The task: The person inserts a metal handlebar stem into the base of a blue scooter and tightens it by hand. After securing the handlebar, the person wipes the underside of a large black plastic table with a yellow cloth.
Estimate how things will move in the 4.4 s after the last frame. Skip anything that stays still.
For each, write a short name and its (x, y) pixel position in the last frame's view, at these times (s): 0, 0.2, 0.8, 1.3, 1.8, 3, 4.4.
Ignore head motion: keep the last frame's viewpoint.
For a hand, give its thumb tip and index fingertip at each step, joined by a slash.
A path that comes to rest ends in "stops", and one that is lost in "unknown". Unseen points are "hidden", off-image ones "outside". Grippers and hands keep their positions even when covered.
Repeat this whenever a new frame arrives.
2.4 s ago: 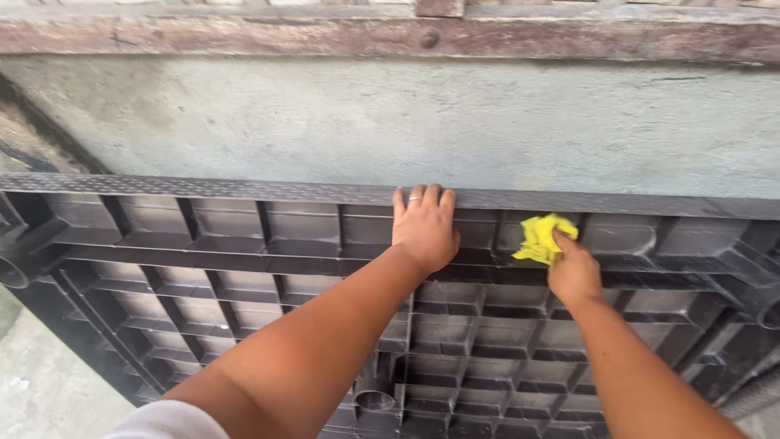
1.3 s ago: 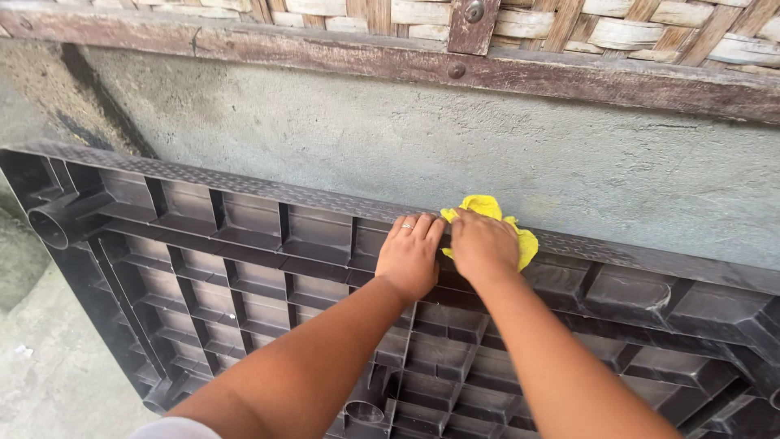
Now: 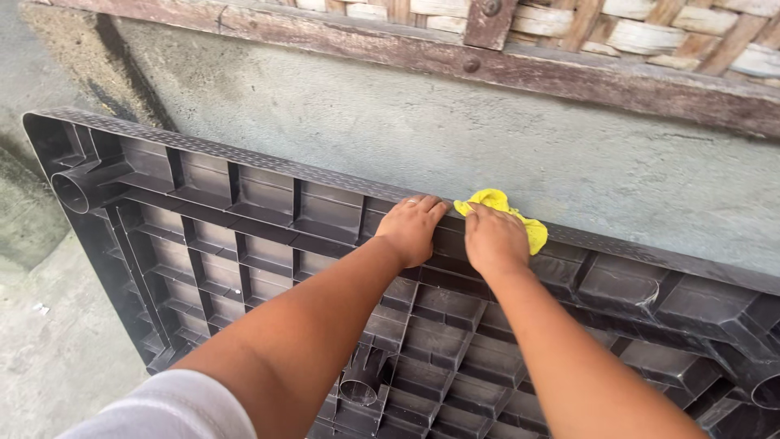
yellow cloth: (502, 217) (497, 213) (395, 198) (380, 198) (378, 202) (390, 210) (597, 253)
large black plastic table: (366, 311) (359, 308) (324, 316) (323, 313) (305, 309) (301, 304) (392, 326)
left hand: (429, 239)/(449, 203) (366, 218)/(367, 181) (333, 237)/(338, 193) (315, 220)/(313, 180) (262, 228)/(256, 183) (255, 246)/(243, 198) (494, 268)/(511, 225)
right hand: (471, 213)/(474, 210) (470, 209)/(472, 206) (380, 197)/(384, 195) (353, 193)/(361, 196) (342, 199)/(353, 204) (365, 199)/(376, 201) (580, 252)/(586, 254)

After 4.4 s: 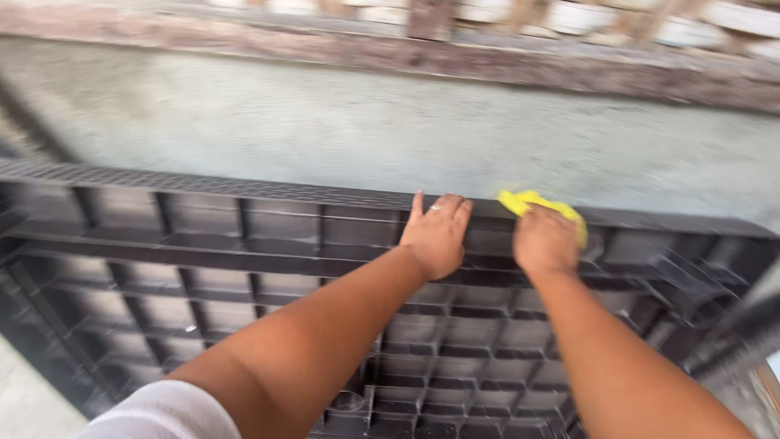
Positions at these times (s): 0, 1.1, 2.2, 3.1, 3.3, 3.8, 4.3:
yellow cloth: (545, 212) (624, 204) (620, 204) (690, 203) (588, 203) (640, 194) (699, 246)
large black plastic table: (366, 323) (527, 317) (451, 279) (535, 252) (578, 266) (620, 264) (631, 258)
left hand: (456, 245)/(465, 200) (465, 225)/(472, 192) (460, 230)/(468, 193) (544, 227)/(531, 188) (544, 227)/(528, 192) (554, 213)/(537, 191) (550, 212)/(536, 191)
right hand: (531, 214)/(536, 215) (626, 208)/(626, 198) (606, 198)/(607, 192) (660, 203)/(661, 205) (587, 207)/(585, 202) (626, 203)/(627, 193) (740, 218)/(722, 227)

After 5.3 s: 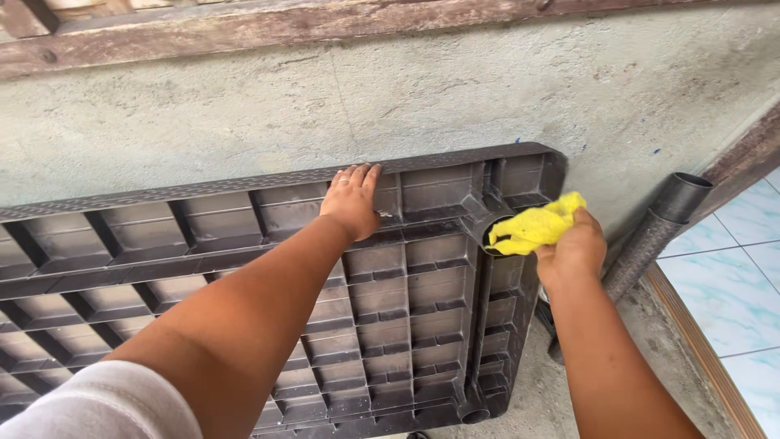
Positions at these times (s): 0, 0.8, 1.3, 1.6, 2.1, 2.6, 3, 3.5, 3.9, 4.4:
yellow cloth: (536, 227) (539, 213) (512, 219) (503, 197) (498, 200) (463, 213) (466, 200) (438, 220) (436, 237) (400, 272)
large black plastic table: (232, 317) (190, 297) stops
left hand: (376, 214)/(373, 162) (359, 273)/(349, 225) (358, 278)/(350, 238) (358, 275)/(350, 236) (359, 272)/(351, 235) (360, 275)/(354, 237) (363, 274)/(353, 239) (368, 279)/(359, 244) (357, 279)/(350, 244) (325, 291)/(317, 259)
right hand: (582, 209)/(569, 200) (489, 205)/(522, 186) (489, 212)/(496, 207) (514, 175)/(513, 163) (486, 206)/(505, 168) (457, 209)/(476, 197) (446, 213)/(468, 198) (440, 210)/(443, 198) (436, 218)/(438, 209) (392, 262)/(379, 255)

